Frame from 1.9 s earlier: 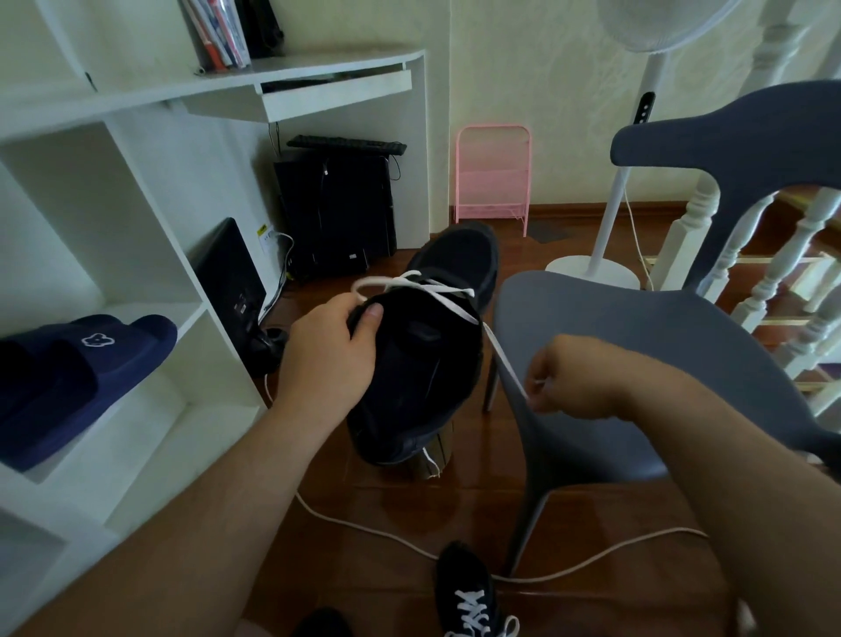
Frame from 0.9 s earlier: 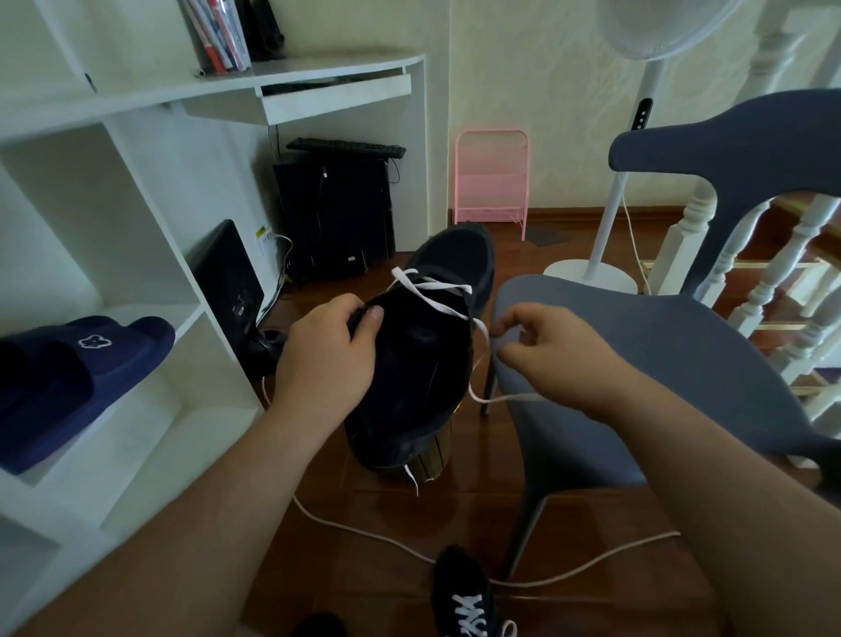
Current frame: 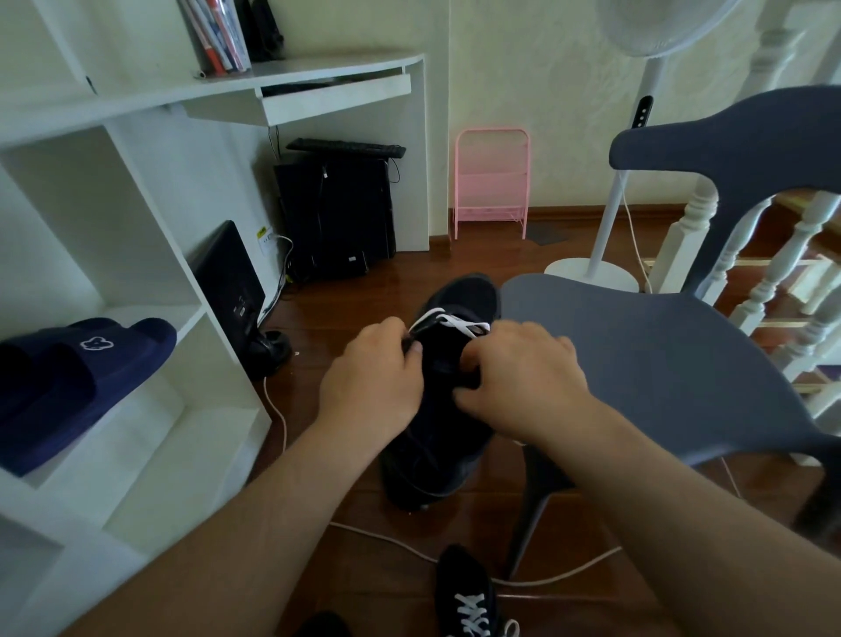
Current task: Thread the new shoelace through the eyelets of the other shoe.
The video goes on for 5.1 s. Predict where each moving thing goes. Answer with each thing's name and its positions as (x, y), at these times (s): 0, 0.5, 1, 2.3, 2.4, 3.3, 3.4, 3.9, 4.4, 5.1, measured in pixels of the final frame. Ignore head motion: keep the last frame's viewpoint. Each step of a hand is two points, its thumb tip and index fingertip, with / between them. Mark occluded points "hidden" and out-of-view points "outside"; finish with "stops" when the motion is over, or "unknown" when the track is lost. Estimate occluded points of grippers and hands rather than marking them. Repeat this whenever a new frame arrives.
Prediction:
black sneaker: (440, 387) (407, 376) (432, 389) (469, 426) (473, 426) (455, 320) (470, 329) (473, 342) stops
white shoelace: (449, 322) (440, 312) (462, 312) (569, 445) (560, 455) (452, 270) (462, 275) (454, 292) (448, 292) (444, 292)
left hand: (415, 334)/(407, 350) (388, 318)/(388, 328) (401, 312)/(421, 325) (460, 348)/(457, 344) (464, 351)/(461, 347) (417, 314)/(390, 259) (445, 320)/(421, 269) (358, 292)/(368, 285) (401, 336)/(403, 336) (417, 320)/(418, 341)
right hand: (451, 382)/(469, 377) (425, 406)/(447, 407) (487, 308)/(485, 315) (475, 340)/(479, 348) (468, 345)/(483, 350) (502, 300)/(511, 325) (505, 292)/(510, 318) (519, 291)/(526, 329) (523, 285)/(530, 324) (517, 287)/(521, 323)

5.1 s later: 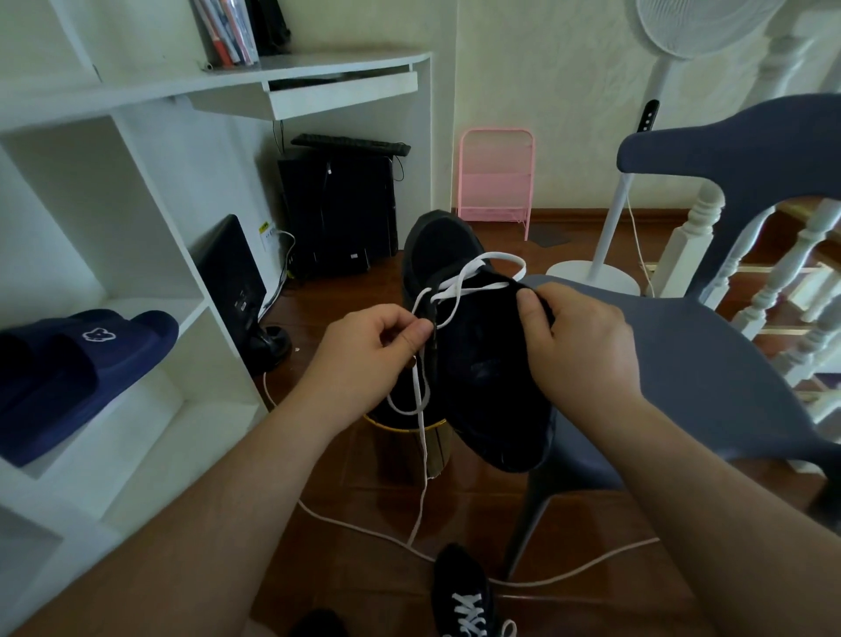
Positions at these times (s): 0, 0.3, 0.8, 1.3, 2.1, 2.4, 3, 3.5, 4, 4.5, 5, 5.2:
black sneaker: (480, 341) (496, 333) (484, 337) (486, 351) (482, 348) (485, 376) (477, 384) (471, 384) (468, 388) (484, 397) stops
white shoelace: (453, 292) (462, 295) (458, 295) (457, 290) (454, 283) (412, 425) (442, 311) (443, 300) (442, 343) (426, 342) (461, 335) (457, 336)
left hand: (426, 319)/(425, 340) (416, 375)/(403, 396) (422, 330)/(423, 352) (391, 289)/(400, 281) (450, 368)/(462, 330) (443, 306)/(443, 296) (443, 330)/(447, 296) (450, 327)/(459, 323) (445, 319)/(453, 306) (391, 271)/(415, 273) (476, 331)/(487, 301) (473, 326)/(482, 318)
right hand: (527, 288)/(530, 324) (551, 275)/(545, 303) (542, 278)/(539, 310) (538, 300)/(540, 333) (533, 289)/(491, 305) (514, 294)/(517, 243) (501, 321)/(485, 309) (495, 322)/(476, 311) (480, 329)/(457, 315) (493, 328)/(493, 308) (507, 312)/(477, 334) (510, 306)/(474, 333)

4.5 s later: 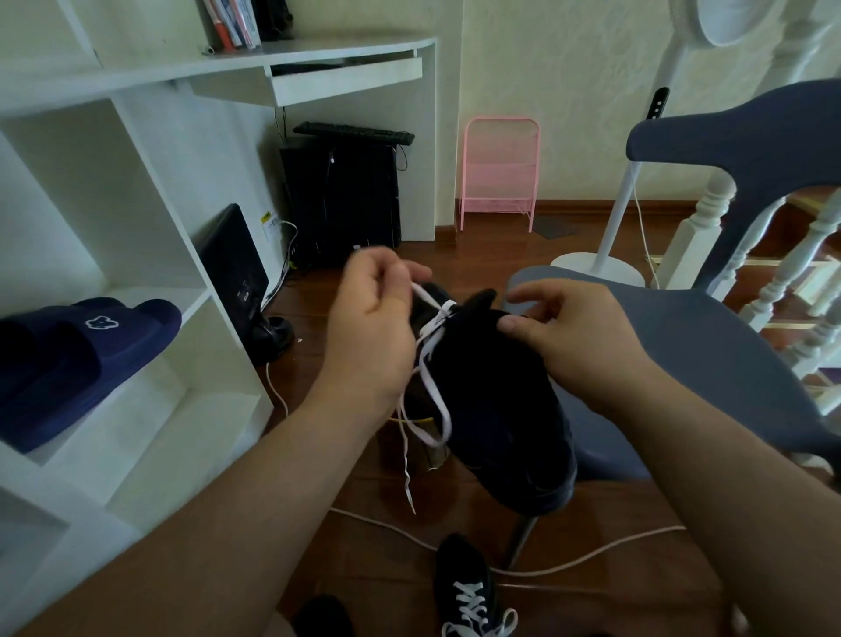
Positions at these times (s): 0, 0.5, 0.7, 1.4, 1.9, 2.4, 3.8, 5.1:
black sneaker: (489, 387) (490, 389) (489, 388) (488, 395) (491, 395) (502, 333) (467, 331) (420, 345)
white shoelace: (431, 331) (467, 324) (462, 325) (461, 338) (462, 325) (472, 281) (468, 277) (459, 289)
left hand: (396, 258)/(420, 260) (482, 320)/(494, 290) (479, 314)/(488, 307) (484, 330)/(479, 337) (507, 326)/(469, 313) (467, 312)/(417, 367) (413, 314)/(428, 303) (363, 299)/(369, 295)
right hand: (499, 318)/(499, 297) (513, 302)/(482, 324) (517, 295)/(480, 322) (491, 301)/(485, 319) (492, 295)/(490, 322) (573, 254)/(526, 272) (519, 287)/(511, 287) (623, 248)/(613, 249)

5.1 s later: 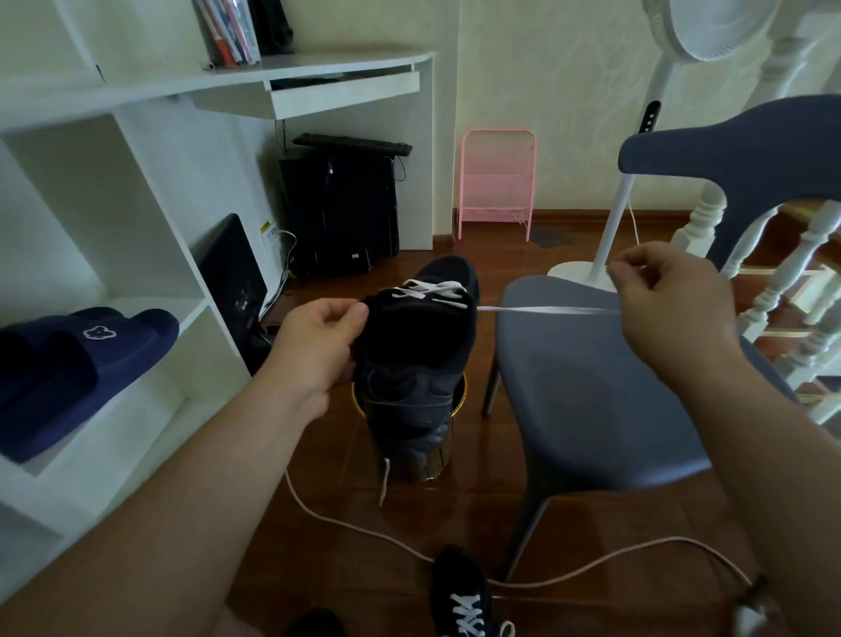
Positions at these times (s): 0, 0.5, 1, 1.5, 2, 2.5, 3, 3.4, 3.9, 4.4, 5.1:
black sneaker: (415, 355) (448, 387) (463, 400) (461, 401) (460, 402) (469, 410) (442, 334) (475, 306) (478, 300) (488, 298) (490, 293)
white shoelace: (453, 299) (488, 333) (461, 343) (447, 338) (476, 493) (463, 377) (452, 278) (471, 266) (473, 267) (509, 287) (503, 293)
left hand: (359, 309)/(365, 306) (424, 337)/(439, 338) (443, 341)/(452, 340) (440, 334)/(443, 324) (445, 341)/(444, 317) (454, 365)/(453, 322) (403, 316)/(384, 280) (388, 303)/(393, 287) (363, 322)/(374, 301) (456, 355)/(442, 349) (418, 357)/(422, 349)
right hand: (613, 260)/(604, 261) (494, 298)/(492, 295) (464, 329)/(465, 337) (452, 325)/(459, 338) (450, 324)/(453, 340) (443, 337)/(474, 331) (484, 326)/(494, 347) (544, 291)/(543, 332) (543, 289)/(530, 313) (517, 300)/(498, 304) (545, 295)/(516, 302)

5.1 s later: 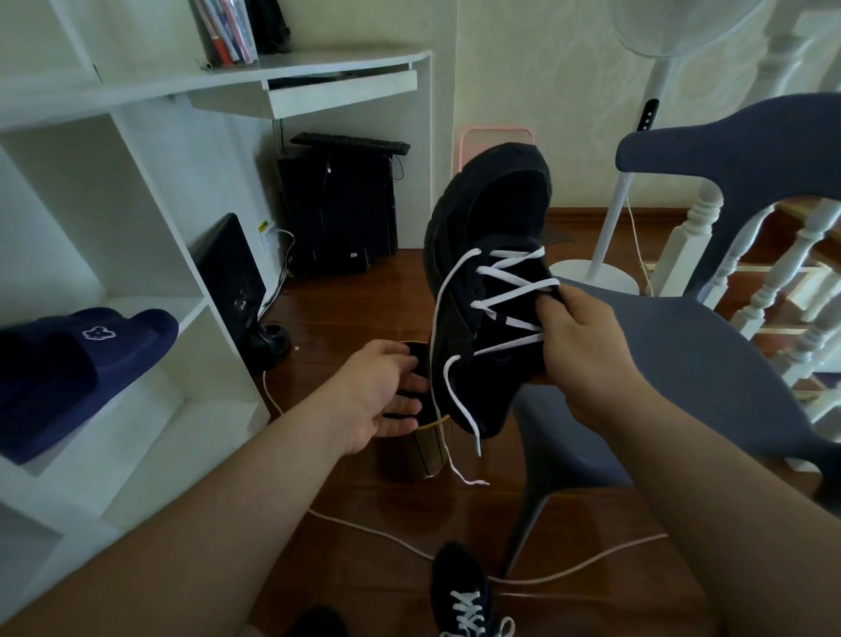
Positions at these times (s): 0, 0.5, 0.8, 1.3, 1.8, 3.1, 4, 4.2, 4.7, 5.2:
black sneaker: (489, 292) (511, 266) (514, 301) (463, 395) (470, 433) (480, 411) (467, 408) (466, 403) (477, 366) (456, 347)
white shoelace: (502, 292) (520, 276) (517, 296) (453, 352) (450, 394) (481, 376) (470, 362) (469, 359) (478, 331) (451, 316)
left hand: (418, 356)/(421, 348) (439, 420)/(442, 436) (366, 326)/(379, 292) (457, 357)/(459, 274) (467, 366)/(453, 274) (472, 354)/(480, 347) (467, 341)/(459, 313) (462, 337)/(447, 309) (468, 331)/(426, 361) (411, 327)/(410, 324)
right hand: (543, 294)/(514, 301) (568, 276)/(540, 275) (570, 288)/(547, 293) (471, 351)/(453, 336) (460, 376)/(464, 387) (497, 351)/(479, 359) (469, 355)/(456, 322) (469, 357)/(462, 306) (508, 324)/(504, 290) (477, 321)/(489, 296)

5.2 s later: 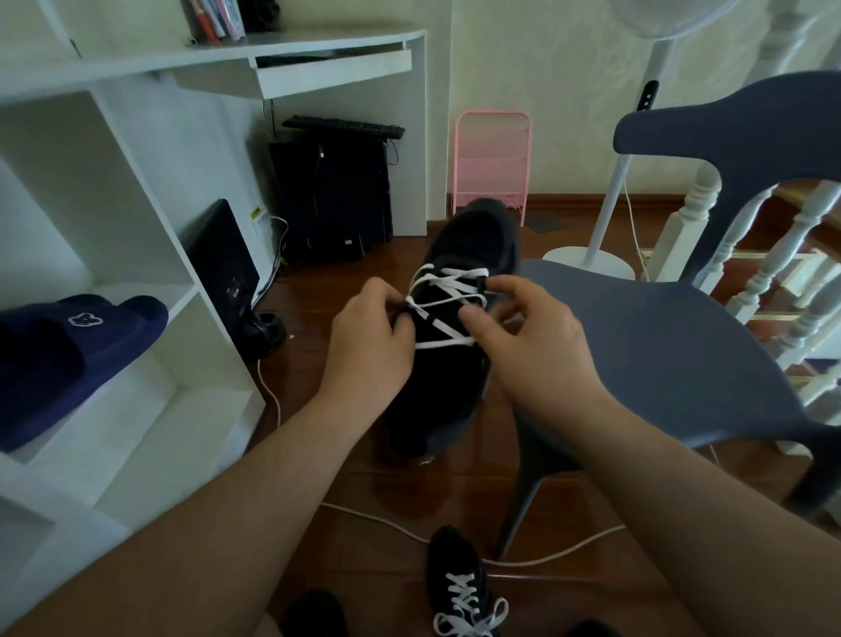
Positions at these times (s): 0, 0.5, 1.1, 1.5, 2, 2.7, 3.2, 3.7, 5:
black sneaker: (449, 331) (428, 326) (428, 341) (411, 330) (403, 324) (407, 328) (422, 347) (412, 355) (462, 394)
white shoelace: (444, 299) (436, 286) (443, 311) (428, 299) (420, 294) (424, 296) (442, 316) (445, 319) (464, 342)
left hand: (404, 311)/(403, 308) (387, 289)/(385, 287) (394, 292)/(400, 288) (373, 285)/(374, 280) (365, 279)/(368, 276) (368, 279)/(372, 275) (392, 293)/(396, 291) (384, 296)/(390, 289) (455, 321)/(457, 337)
right hand: (471, 303)/(482, 278) (569, 254)/(544, 252) (485, 323)/(491, 331) (494, 349)/(497, 352) (516, 351)/(531, 365) (510, 327)/(522, 345) (478, 325)/(482, 337) (493, 307)/(517, 315) (472, 307)/(468, 315)

